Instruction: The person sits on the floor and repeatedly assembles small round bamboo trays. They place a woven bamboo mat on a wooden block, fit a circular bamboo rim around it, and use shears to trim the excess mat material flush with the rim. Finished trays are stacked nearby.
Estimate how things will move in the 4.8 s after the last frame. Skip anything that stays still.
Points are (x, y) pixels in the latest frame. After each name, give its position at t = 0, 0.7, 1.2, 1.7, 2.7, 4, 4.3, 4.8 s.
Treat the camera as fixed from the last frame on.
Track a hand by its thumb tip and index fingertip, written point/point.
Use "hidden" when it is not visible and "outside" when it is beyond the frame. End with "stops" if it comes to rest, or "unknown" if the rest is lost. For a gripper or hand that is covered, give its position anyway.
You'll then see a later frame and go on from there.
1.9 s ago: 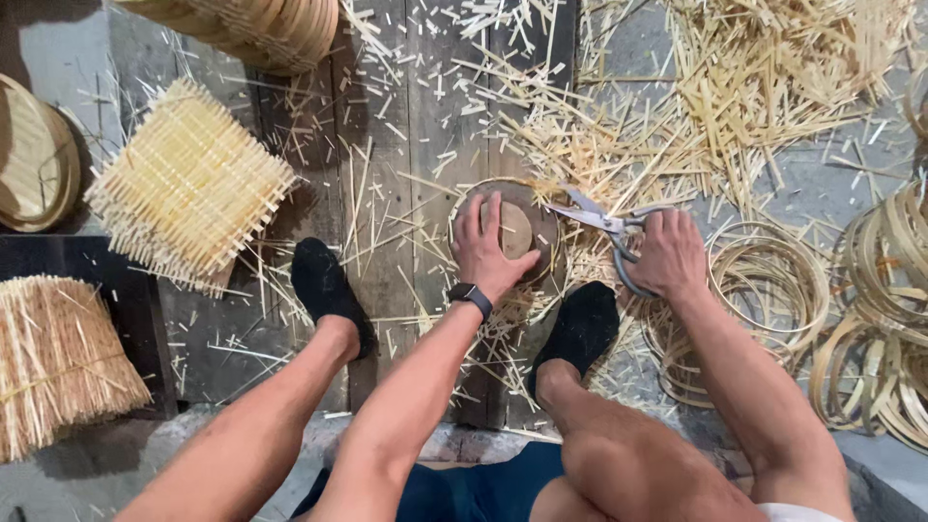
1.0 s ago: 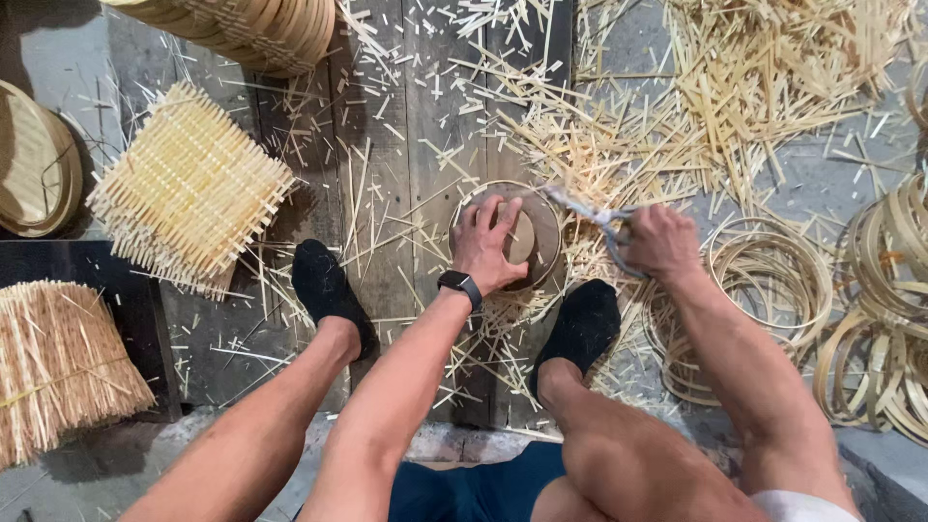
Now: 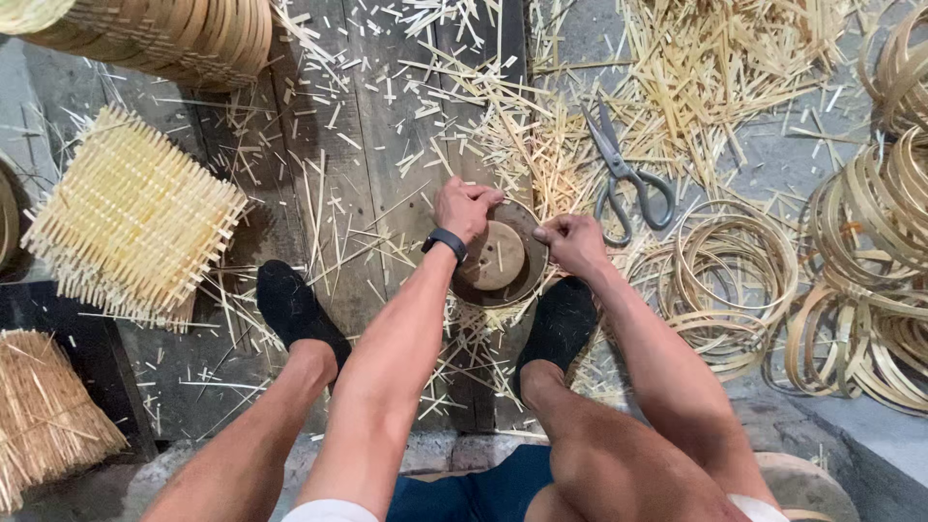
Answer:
round wooden mold block: (494, 254) (488, 249) (477, 233) (510, 266) (612, 214) (543, 218) (462, 228) (463, 226)
round woven bamboo tray: (494, 254) (486, 251) (476, 237) (490, 252) (438, 191) outside stops
left hand: (500, 196)/(492, 194) (448, 232)/(435, 229) (460, 276)/(464, 276) (480, 272)/(467, 234) (440, 254)/(450, 234) (348, 161)/(346, 146) (421, 225)/(414, 208) (235, 243)/(203, 221)
right hand: (537, 231)/(541, 234) (537, 240)/(541, 244) (523, 260)/(523, 263) (494, 261)/(522, 233) (590, 215)/(639, 167) (583, 195)/(571, 167) (513, 221)/(519, 192) (543, 241)/(536, 246)

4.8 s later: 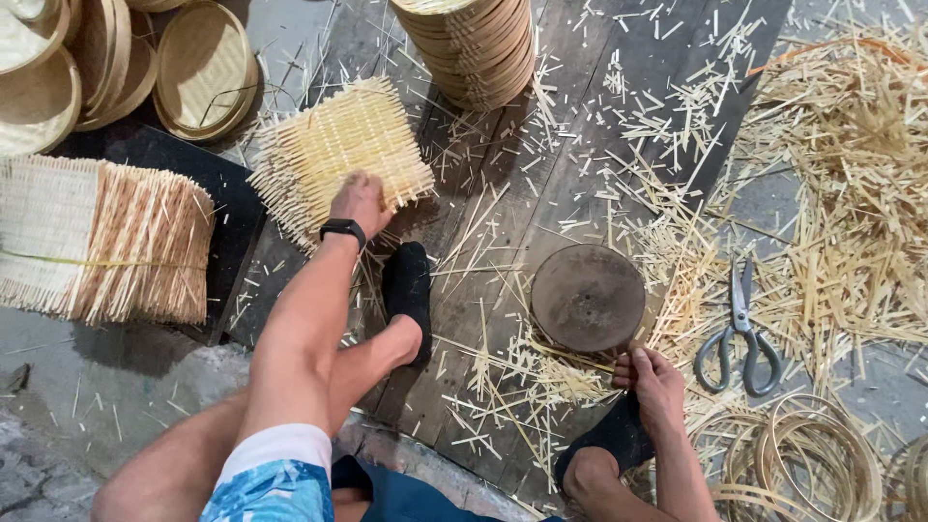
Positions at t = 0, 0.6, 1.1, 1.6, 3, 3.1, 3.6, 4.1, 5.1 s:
square woven bamboo mat: (348, 157) (545, 246) (593, 299) (571, 288) (604, 301) stops
circular bamboo rim: hidden hidden hidden hidden (632, 463) (636, 457) (627, 347) (627, 328) (595, 297)
left hand: (388, 216)/(376, 186) (517, 295)/(542, 284) (537, 285)/(507, 256) (513, 268)/(496, 249) (645, 274)/(614, 341) (634, 271)/(611, 339) (580, 239)/(586, 263) (578, 236)/(564, 263) (545, 272)/(542, 267)
right hand: (638, 351)/(626, 352) (668, 335)/(641, 330) (631, 326)/(643, 324) (760, 383)/(793, 383) (643, 344)/(651, 341) (638, 342)/(646, 331) (782, 325)/(736, 334) (763, 320)/(728, 356) (652, 315)/(663, 311)

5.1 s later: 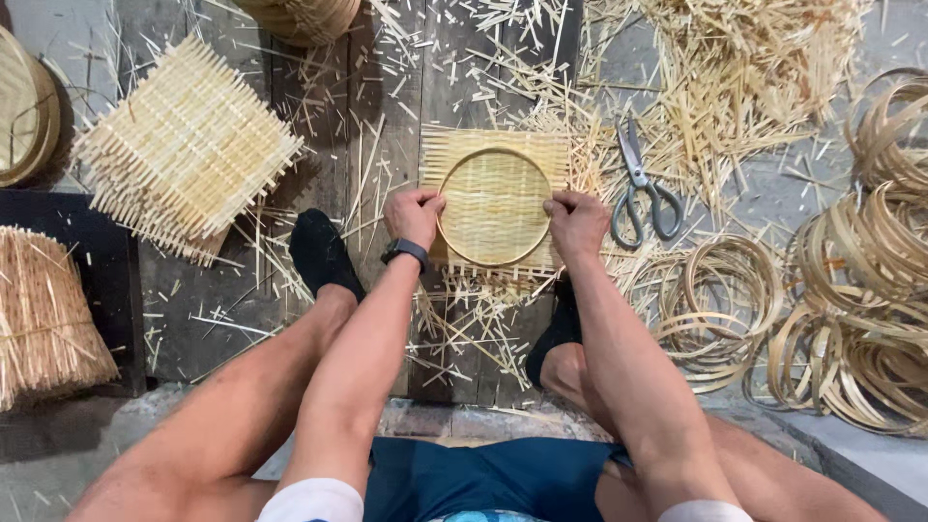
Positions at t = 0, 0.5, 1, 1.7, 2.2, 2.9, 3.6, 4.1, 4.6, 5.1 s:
metal shears: (638, 181) (638, 181) (638, 181) (638, 181) (638, 181) (638, 181) (620, 221) (574, 230) (588, 222) (583, 219)
round wooden mold block: hidden hidden hidden hidden hidden (518, 188) (506, 212) (506, 215) (517, 217) (515, 217)
square woven bamboo mat: (494, 200) (494, 200) (494, 200) (514, 182) (499, 197) (520, 217) (511, 211) (512, 214) (523, 218) (521, 217)
circular bamboo rim: (494, 206) (495, 197) (495, 199) (511, 197) (499, 207) (515, 215) (503, 214) (505, 216) (515, 219) (514, 220)
left hand: (440, 200)/(436, 196) (441, 192)/(432, 189) (439, 193)/(432, 190) (499, 142)/(498, 137) (497, 143)/(488, 153) (487, 235)/(506, 226) (522, 247)/(513, 182) (528, 240)/(498, 182) (515, 253)/(529, 192) (538, 239)/(503, 179)
right hand: (549, 203)/(557, 196) (550, 194)/(559, 187) (550, 199)/(557, 193) (465, 253)/(473, 193) (518, 150)/(521, 158) (695, 225)/(698, 221) (605, 257)/(623, 253) (585, 250)/(604, 247) (595, 234)/(619, 231) (592, 230)/(615, 217)

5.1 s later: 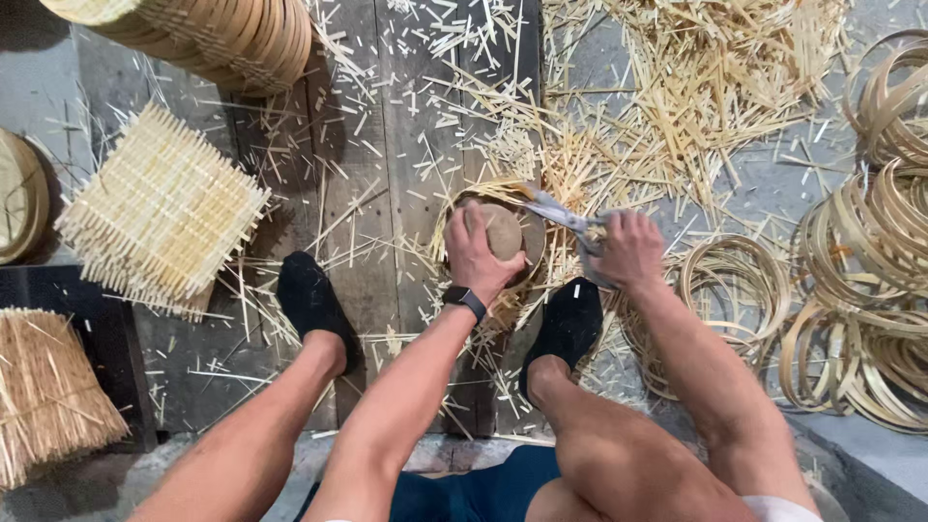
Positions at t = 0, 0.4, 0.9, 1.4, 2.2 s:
metal shears: (580, 225) (579, 228) (563, 221) (570, 223) (556, 219)
left hand: (524, 255)/(477, 199) (515, 267)/(496, 198) (498, 287)/(518, 213) (506, 276)/(504, 208) (509, 276)/(504, 212)
right hand: (590, 237)/(616, 220) (587, 230)/(610, 217) (575, 236)/(600, 219) (586, 234)/(606, 226) (564, 238)/(594, 222)

